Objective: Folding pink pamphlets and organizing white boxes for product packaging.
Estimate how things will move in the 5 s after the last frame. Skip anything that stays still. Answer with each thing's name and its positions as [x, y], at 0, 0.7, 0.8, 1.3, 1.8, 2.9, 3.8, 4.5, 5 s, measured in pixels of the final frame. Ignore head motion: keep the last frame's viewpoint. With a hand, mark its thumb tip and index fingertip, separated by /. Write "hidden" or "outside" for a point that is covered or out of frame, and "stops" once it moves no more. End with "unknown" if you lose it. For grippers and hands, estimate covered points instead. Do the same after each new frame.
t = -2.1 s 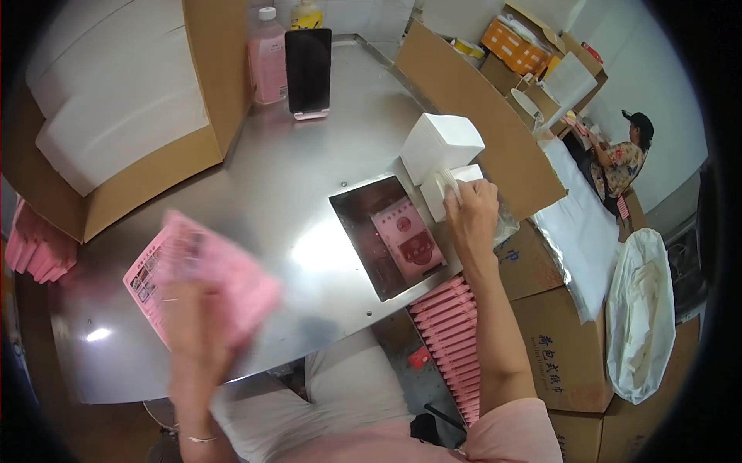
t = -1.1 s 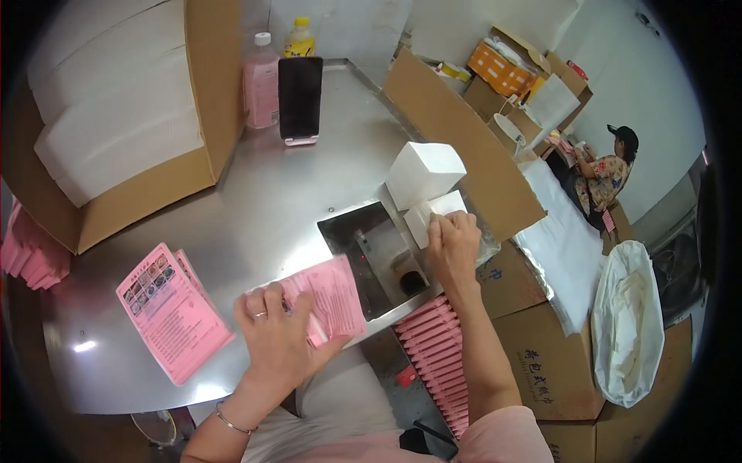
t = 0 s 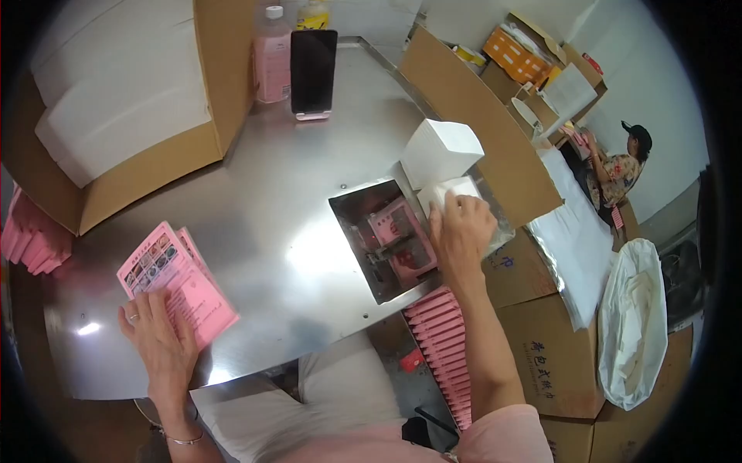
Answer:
pink printed sleeve: [174, 287] [342, 289] [342, 288] [324, 255] [322, 270] [399, 249] hidden hidden hidden
pink printed sleeve: hidden [177, 297] [177, 297] [177, 297] [177, 297] [175, 295] [316, 278] [340, 292] [375, 234]
left hand: [171, 317]/[165, 306] [344, 318]/[337, 308] [342, 317]/[339, 309] [336, 303]/[310, 246] [332, 310]/[312, 277] [181, 331]/[177, 311] [327, 313]/[307, 272] [335, 330]/[325, 290] [360, 400]/[367, 339]
right hand: [433, 212]/[439, 203] [448, 205]/[451, 192] [454, 207]/[453, 193] [315, 294]/[307, 281] [446, 213]/[448, 205] [441, 211]/[446, 198] [406, 241]/[411, 214] [400, 263]/[394, 241] [372, 246]/[374, 242]

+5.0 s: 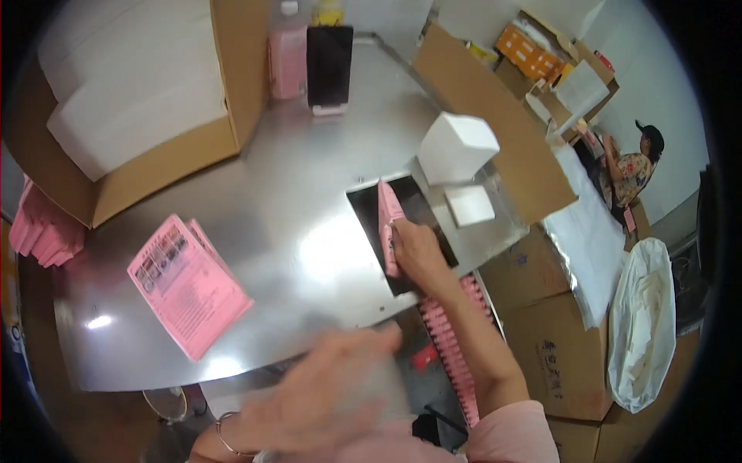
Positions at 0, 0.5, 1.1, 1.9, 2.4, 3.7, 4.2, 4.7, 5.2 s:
pink printed sleeve: [390, 227] [416, 235] hidden hidden hidden hidden hidden hidden hidden
pink printed sleeve: [187, 287] [187, 287] [171, 279] [330, 237] [325, 266] [420, 233] hidden hidden hidden
pink printed sleeve: hidden hidden hidden [169, 276] [169, 276] [175, 275] [305, 268] [335, 263] [325, 274]
short white tissue stack: [458, 147] [458, 147] [458, 147] [458, 147] [458, 147] [448, 159] [458, 184] stops
folded white tissues: [470, 205] [454, 211] hidden hidden hidden hidden hidden hidden hidden
folded white tissues: hidden hidden hidden hidden hidden hidden [467, 167] [336, 284] [318, 278]
left hand: [373, 395]/[383, 333] [208, 311]/[194, 271] [172, 295]/[168, 288] [348, 306]/[313, 244] [346, 304]/[318, 269] [167, 302]/[163, 286] [305, 302]/[308, 284] [331, 321]/[318, 261] [331, 307]/[309, 268]
right hand: [386, 239]/[388, 235] [456, 225]/[460, 225] [451, 139]/[454, 137] [323, 280]/[316, 264] [453, 143]/[454, 138] [439, 176]/[451, 143] [467, 182]/[467, 173] [346, 296]/[330, 277] [460, 186]/[468, 171]

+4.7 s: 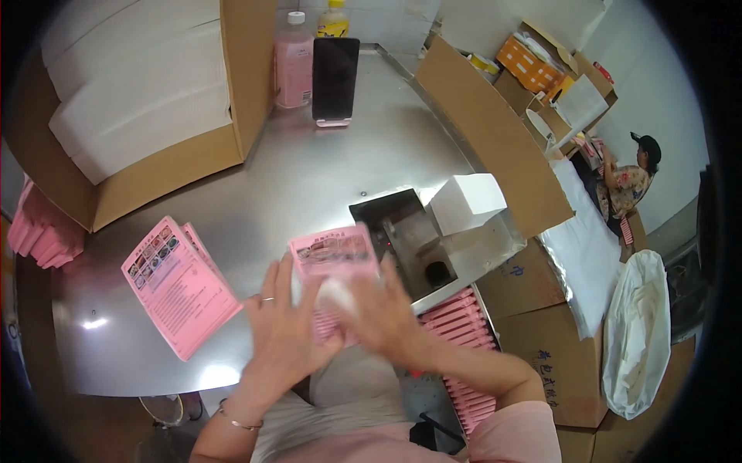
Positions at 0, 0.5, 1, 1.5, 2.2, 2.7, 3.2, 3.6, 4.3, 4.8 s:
pink printed sleeve: [335, 275] [325, 286] [342, 301] [337, 302] [332, 278] [368, 255] [419, 248] [419, 248] hidden hidden
pink printed sleeve: [179, 287] [179, 287] [179, 287] [179, 287] [179, 287] [179, 287] [179, 291] [324, 284] [326, 274] [313, 263]
folded white tissues: [336, 296] [319, 290] hidden hidden hidden hidden hidden hidden hidden hidden
folded white tissues: hidden hidden [467, 185] [373, 251] [333, 282] hidden hidden hidden hidden hidden
folded white tissues: hidden hidden hidden hidden hidden hidden [469, 186] [467, 183] [336, 260] hidden
left hand: [331, 331]/[320, 274] [332, 318]/[311, 281] [338, 334]/[337, 302] [328, 336]/[324, 294] [323, 317]/[320, 286] [320, 347]/[328, 301] [164, 315]/[161, 299] [303, 326]/[322, 302] [342, 316]/[320, 273] [330, 313]/[302, 277]
right hand: [346, 308]/[331, 289] [457, 201]/[465, 187] [458, 200]/[458, 189] [393, 294]/[383, 271] [363, 294]/[334, 278] [367, 250]/[368, 244] [460, 202]/[463, 200] [468, 199]/[468, 194] [381, 275]/[375, 254] [463, 205]/[463, 196]

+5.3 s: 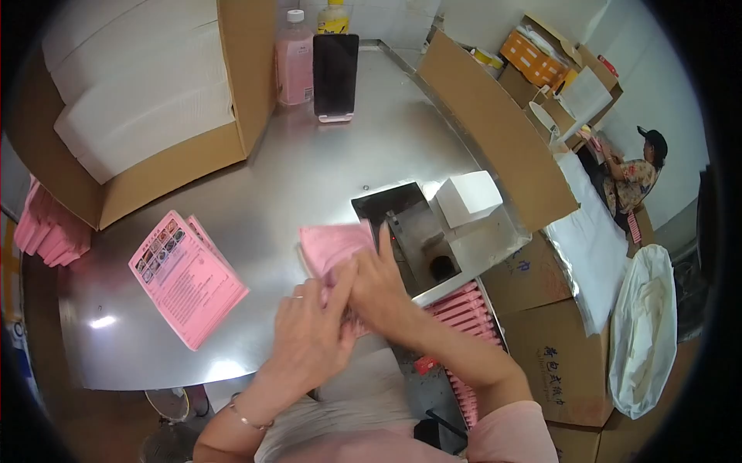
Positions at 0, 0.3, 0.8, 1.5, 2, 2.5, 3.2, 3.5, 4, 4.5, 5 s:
pink printed sleeve: [336, 264] [387, 235] [423, 244] hidden hidden hidden hidden hidden hidden hidden hidden
pink printed sleeve: [187, 280] [187, 280] [244, 258] [347, 276] [329, 272] [360, 300] [411, 241] [411, 241] hidden hidden hidden
pink printed sleeve: hidden hidden hidden [186, 284] [186, 284] [186, 284] [186, 284] [196, 261] [354, 280] stops
folded white tissues: hidden hidden [464, 188] [339, 324] [328, 276] hidden hidden hidden hidden hidden hidden
folded white tissues: hidden hidden hidden hidden [462, 187] [408, 227] hidden hidden hidden hidden hidden
folded white tissues: hidden hidden hidden hidden hidden hidden hidden [463, 191] [473, 195] [483, 194] [485, 197]
left hand: [336, 321]/[338, 269] [263, 319]/[266, 294] [257, 310]/[257, 293] [333, 332]/[328, 280] [342, 308]/[323, 275] [342, 327]/[338, 289] [199, 307]/[192, 297] [217, 302]/[211, 287] [345, 321]/[344, 285] [343, 320]/[336, 288] [343, 318]/[334, 286]
right hand: [335, 289]/[335, 274] [400, 251]/[399, 248] [463, 198]/[468, 194] [357, 327]/[343, 310] [452, 207]/[462, 188] [420, 263]/[411, 240] [424, 228]/[426, 211] [461, 203]/[464, 204] [481, 199]/[482, 183] [472, 203]/[480, 191] [484, 211]/[481, 190]

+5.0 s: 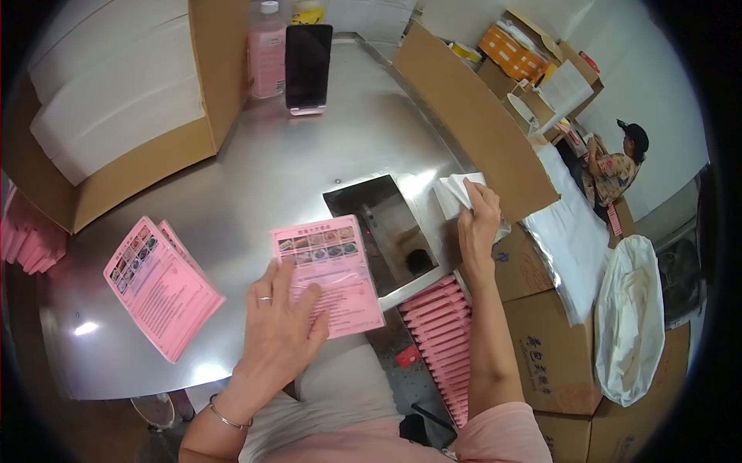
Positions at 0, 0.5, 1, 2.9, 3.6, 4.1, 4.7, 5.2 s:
pink printed sleeve: [328, 278] [306, 252] [318, 266] hidden hidden hidden hidden hidden
pink printed sleeve: [161, 288] [161, 288] [161, 288] [323, 293] [324, 294] [326, 285] [302, 267] [303, 276]
folded white tissues: [463, 189] [314, 244] [310, 295] hidden hidden hidden hidden hidden
folded white tissues: hidden hidden hidden [458, 183] [495, 168] [318, 322] [296, 272] hidden
left hand: [318, 317]/[308, 284] [323, 307]/[298, 255] [327, 307]/[304, 269] [328, 316]/[323, 304] [326, 315]/[322, 306] [306, 334]/[294, 282] [320, 314]/[297, 279] [325, 310]/[292, 271]
right hand: [462, 203]/[459, 181] [315, 281]/[303, 265] [450, 203]/[451, 197] [453, 200]/[455, 185] [491, 169]/[493, 168] [330, 359]/[302, 347] [441, 207]/[451, 207] [442, 207]/[452, 205]

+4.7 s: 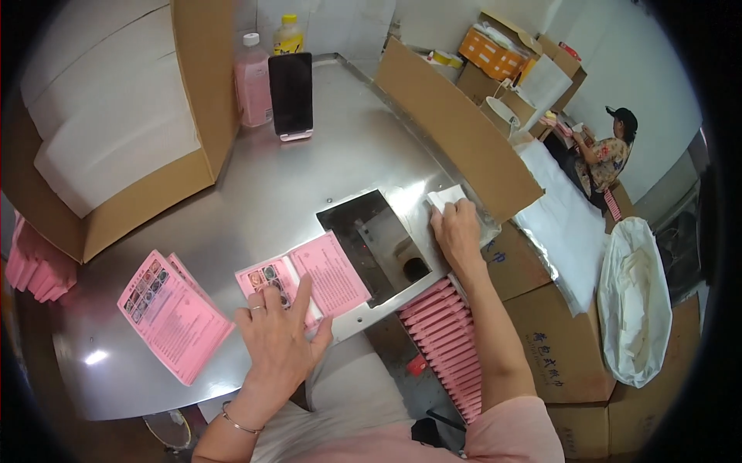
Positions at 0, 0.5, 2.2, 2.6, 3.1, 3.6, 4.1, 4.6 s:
pink printed sleeve: [304, 281] [304, 290] [362, 236] hidden hidden hidden hidden hidden
long white tissue stack: [117, 154] [117, 154] [117, 154] [117, 154] [116, 124] [122, 117] [84, 166] [271, 172]
left hand: [324, 324]/[300, 294] [329, 320]/[295, 286] [301, 345]/[295, 306] [152, 278]/[133, 250] [85, 158]/[47, 163] [87, 153]/[56, 143] [53, 231]/[12, 223] [202, 215]/[170, 177]
right hand: [435, 213]/[445, 212] [436, 213]/[445, 210] [356, 245]/[359, 244] [237, 206]/[231, 171] [157, 105]/[207, 70] [157, 113]/[188, 63] [147, 145]/[176, 83] [353, 163]/[371, 120]

